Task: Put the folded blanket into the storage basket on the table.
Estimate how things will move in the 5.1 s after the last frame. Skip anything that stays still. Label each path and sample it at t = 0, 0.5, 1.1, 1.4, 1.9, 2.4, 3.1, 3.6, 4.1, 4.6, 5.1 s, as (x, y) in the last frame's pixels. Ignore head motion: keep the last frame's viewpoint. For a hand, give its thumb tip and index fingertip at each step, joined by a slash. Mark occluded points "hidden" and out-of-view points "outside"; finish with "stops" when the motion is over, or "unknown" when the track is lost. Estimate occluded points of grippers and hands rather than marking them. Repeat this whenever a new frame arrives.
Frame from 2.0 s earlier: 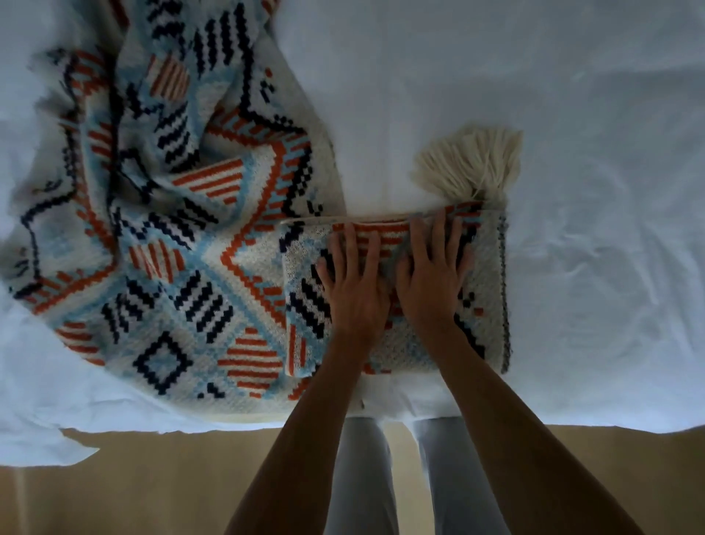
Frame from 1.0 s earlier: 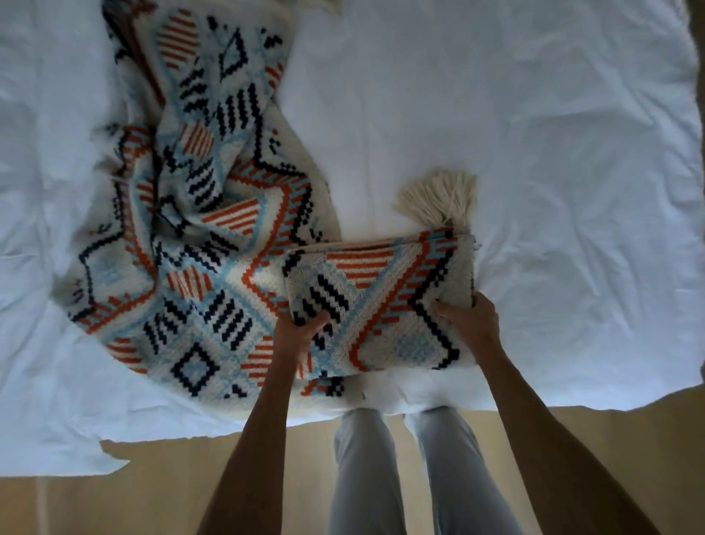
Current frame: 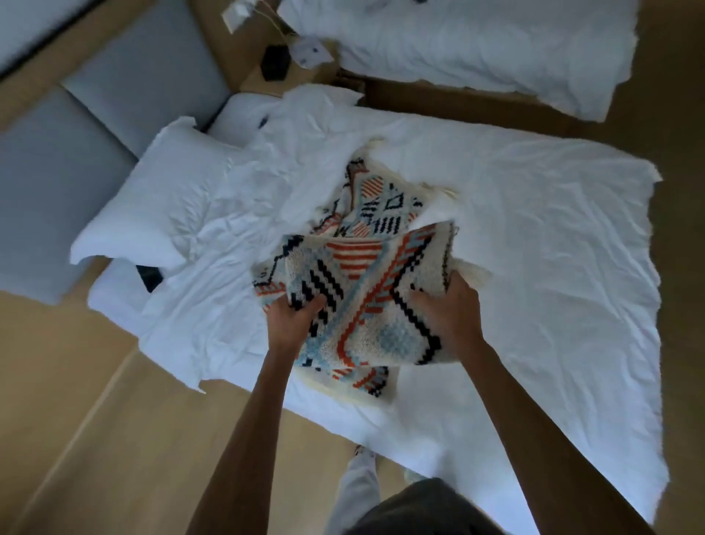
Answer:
patterned knit blanket with tassels: (370, 298) (212, 410) outside outside hidden hidden hidden outside outside outside outside
left hand: (324, 298)/(316, 303) (167, 449)/(165, 455) outside outside unknown
right hand: (408, 290)/(431, 277) (248, 367)/(262, 345) outside outside unknown

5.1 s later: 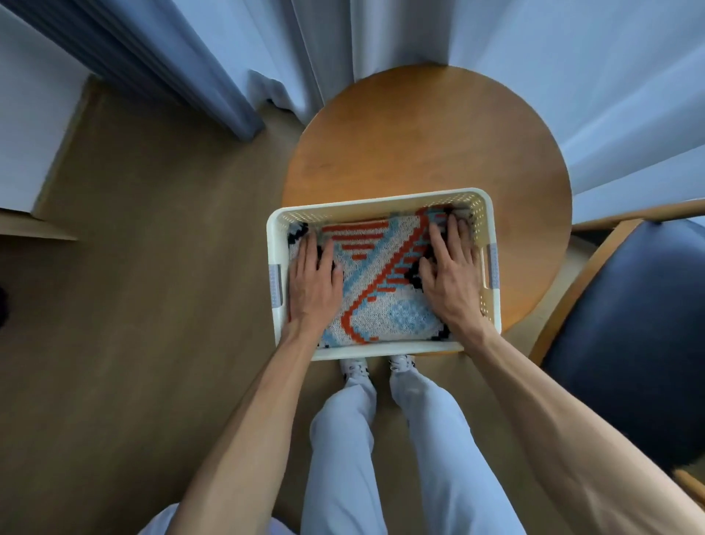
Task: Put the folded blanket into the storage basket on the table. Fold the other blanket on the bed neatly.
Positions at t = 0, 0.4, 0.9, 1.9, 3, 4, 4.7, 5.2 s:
left hand: (334, 265)/(325, 238) (347, 290)/(325, 260) (318, 248)/(298, 213) outside outside outside outside outside
right hand: (425, 258)/(438, 223) (398, 294)/(426, 241) (355, 262)/(393, 202) outside outside outside outside outside

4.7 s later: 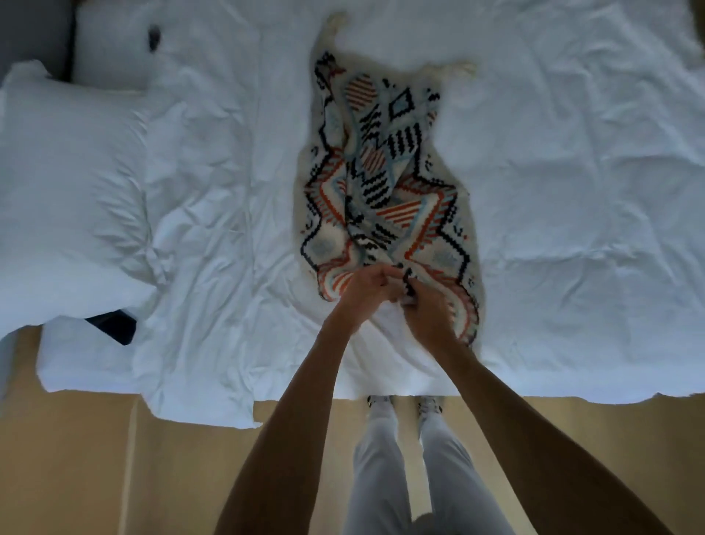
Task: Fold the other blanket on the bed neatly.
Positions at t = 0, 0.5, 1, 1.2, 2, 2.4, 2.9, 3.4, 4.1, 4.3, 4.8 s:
patterned knit blanket with tassels: (383, 199) (430, 171) (503, 209) (515, 218) (477, 244) (515, 210) (478, 250) (458, 247) (434, 263) (434, 270) (443, 257)
left hand: (398, 292)/(398, 280) (455, 200)/(452, 183) (574, 210)/(559, 178) (558, 153)/(555, 178) (548, 191)/(532, 221) (535, 224)/(523, 202) outside (533, 108)/(517, 167) outside/(633, 46) outside outside/(522, 3)
right hand: (401, 298)/(397, 286) (535, 219)/(558, 150) outside outside (598, 232)/(620, 154) outside outside outside (677, 37)/outside (608, 64)/(630, 52) (571, 109)/outside

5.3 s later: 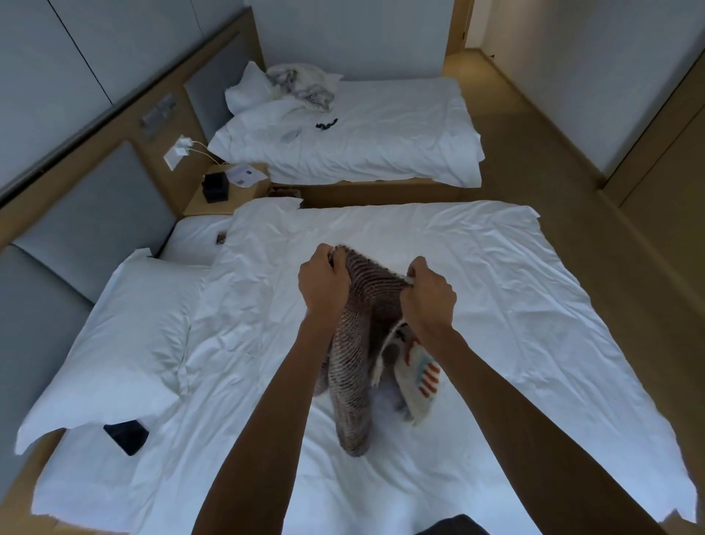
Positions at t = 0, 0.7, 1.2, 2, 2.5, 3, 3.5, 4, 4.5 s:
patterned knit blanket with tassels: (369, 342) (374, 339) (378, 344) (399, 330) (386, 319) (392, 335) (398, 344) (378, 352) (361, 339)
left hand: (334, 247)/(338, 264) (380, 244)/(387, 248) (383, 265)/(375, 256) (383, 245)/(378, 250) (391, 296)/(382, 293) (356, 281)/(364, 269) (396, 285)/(381, 298) (380, 264)/(385, 271) (362, 256)/(365, 264)
right hand: (416, 289)/(414, 278) (386, 271)/(381, 259) (393, 252)/(407, 260) (393, 265)/(415, 269) (412, 245)/(417, 265) (438, 245)/(419, 253) (437, 249)/(425, 258) (375, 287)/(381, 273) (388, 274)/(386, 285)

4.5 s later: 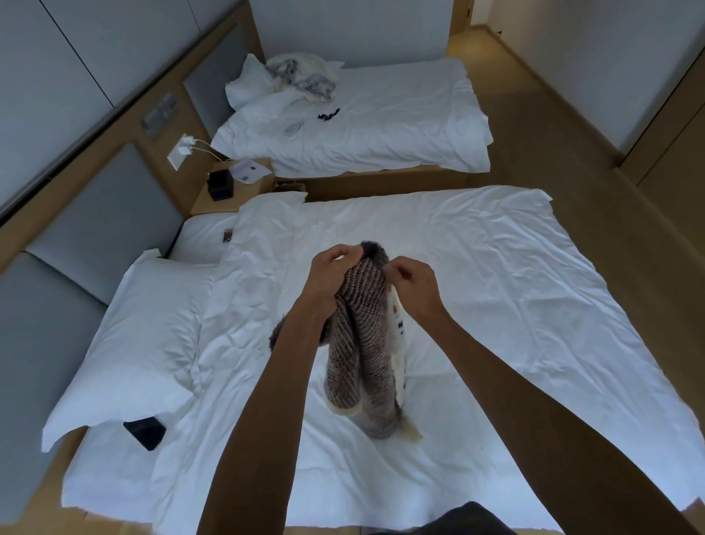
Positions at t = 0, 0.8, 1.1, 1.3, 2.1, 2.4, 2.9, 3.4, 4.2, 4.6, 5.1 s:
patterned knit blanket with tassels: (363, 336) (379, 345) (384, 351) (374, 346) (382, 331) (389, 336) (388, 328) (381, 340) (398, 341) (389, 337) (397, 345)
left hand: (362, 251)/(365, 260) (397, 294)/(382, 305) (368, 292)/(369, 312) (353, 266)/(366, 279) (391, 296)/(388, 305) (376, 275)/(382, 290) (348, 275)/(359, 282) (385, 277)/(389, 283) (414, 280)/(403, 290) (401, 254)/(400, 260) (400, 264)/(408, 267)
right hand: (389, 269)/(388, 280) (404, 258)/(404, 274) (406, 272)/(406, 266) (392, 278)/(384, 281) (394, 258)/(407, 277) (411, 281)/(403, 275) (429, 278)/(427, 271) (401, 292)/(391, 289) (447, 270)/(430, 252) (430, 263)/(424, 249) (419, 275)/(418, 248)

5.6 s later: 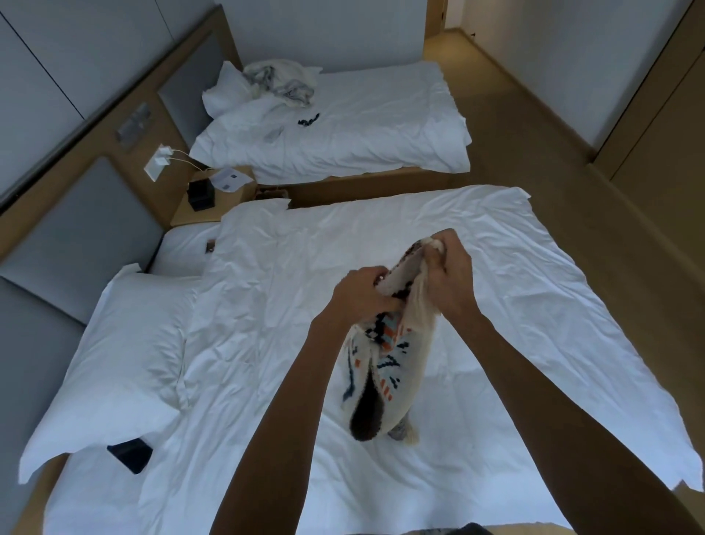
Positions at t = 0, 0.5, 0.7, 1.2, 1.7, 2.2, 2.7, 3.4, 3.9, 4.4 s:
patterned knit blanket with tassels: (388, 342) (410, 330) (413, 335) (412, 342) (367, 287) (362, 293) (351, 305) (374, 326) (368, 324) (368, 331)
left hand: (404, 302)/(392, 290) (401, 347)/(374, 358) (420, 368)/(386, 359) (325, 332)/(325, 336) (233, 202)/(227, 183) (226, 269)/(221, 255) (248, 240)/(243, 210) (387, 241)/(381, 257) (379, 228)/(383, 236) (382, 239)/(382, 236)
right hand: (432, 243)/(430, 250) (450, 240)/(445, 236) (456, 248)/(451, 242) (486, 262)/(474, 245) (504, 208)/(492, 188) (490, 211)/(484, 184) (445, 239)/(425, 223) (411, 236)/(407, 216) (408, 233)/(420, 211) (389, 247)/(391, 242)

